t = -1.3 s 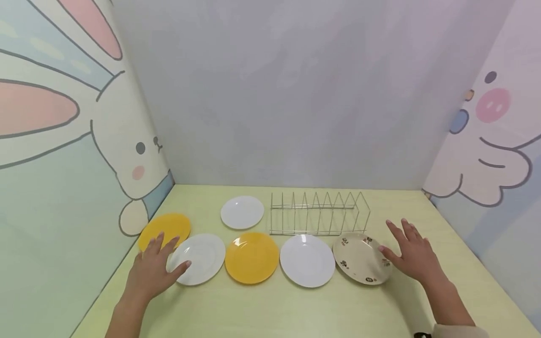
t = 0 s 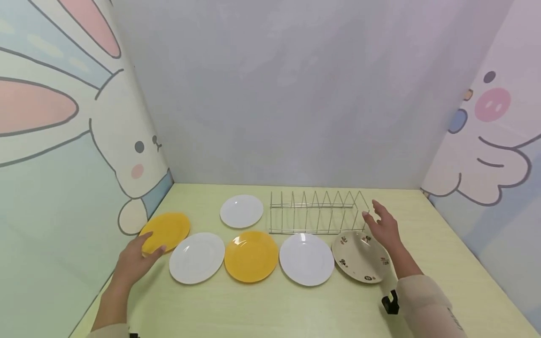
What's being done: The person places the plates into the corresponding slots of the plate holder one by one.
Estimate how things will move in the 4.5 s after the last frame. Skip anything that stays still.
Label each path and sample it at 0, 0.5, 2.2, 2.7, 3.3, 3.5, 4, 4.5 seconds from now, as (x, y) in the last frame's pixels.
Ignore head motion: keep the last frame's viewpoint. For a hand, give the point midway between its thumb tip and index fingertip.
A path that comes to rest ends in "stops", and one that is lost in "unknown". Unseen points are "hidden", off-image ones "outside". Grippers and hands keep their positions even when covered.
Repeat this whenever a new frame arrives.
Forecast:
yellow plate: (165, 232) (165, 232) (164, 232) (158, 230) (151, 220) (150, 220) (151, 210) (169, 207)
left hand: (152, 244) (147, 242) (137, 246) (130, 242) (123, 232) (123, 231) (124, 222) (144, 218)

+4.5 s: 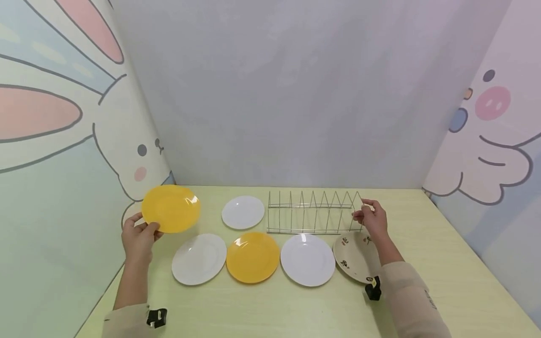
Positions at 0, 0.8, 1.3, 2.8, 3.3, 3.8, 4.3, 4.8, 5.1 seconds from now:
yellow plate: (171, 208) (206, 207) (222, 202) (260, 188) (264, 193) (271, 198) (274, 204) stops
left hand: (146, 220) (183, 216) (199, 211) (250, 195) (257, 198) (266, 204) (270, 208) stops

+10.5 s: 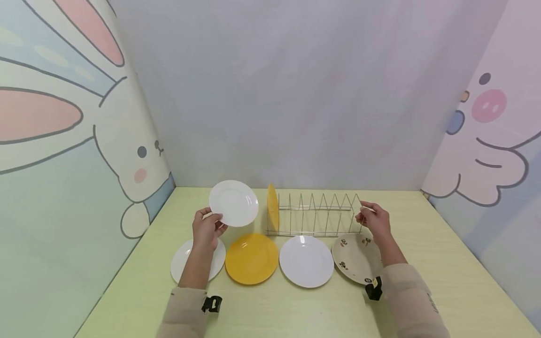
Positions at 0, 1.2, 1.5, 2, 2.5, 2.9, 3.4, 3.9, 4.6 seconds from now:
small white plate: (233, 204) (244, 188) (252, 186) (266, 187) (268, 190) (276, 199) (280, 207) (283, 211) (284, 210)
left hand: (215, 213) (228, 200) (237, 197) (255, 197) (262, 202) (272, 210) (277, 219) (281, 223) (277, 220)

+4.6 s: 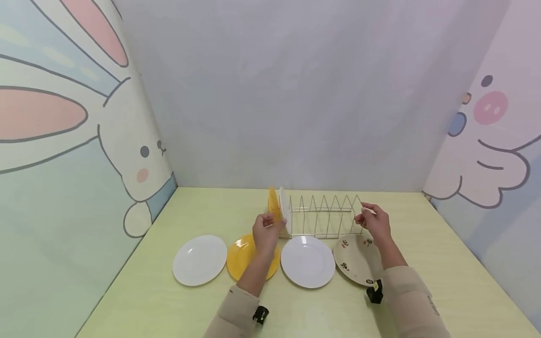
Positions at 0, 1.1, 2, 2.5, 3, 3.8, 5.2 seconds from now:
left hand: (279, 220) (246, 223) (218, 230) (207, 238) (193, 242) (178, 250) (172, 252)

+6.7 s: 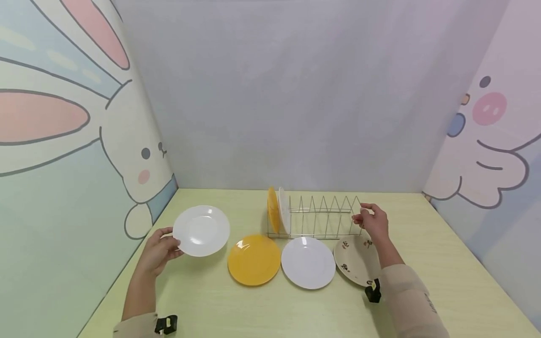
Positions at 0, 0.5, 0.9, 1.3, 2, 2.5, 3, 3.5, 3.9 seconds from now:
white plate: (201, 231) (212, 225) (220, 220) (230, 217) (242, 202) (246, 193) (259, 187) (277, 189) (285, 194)
left hand: (174, 238) (185, 232) (193, 229) (205, 225) (223, 215) (230, 206) (246, 200) (267, 202) (279, 208)

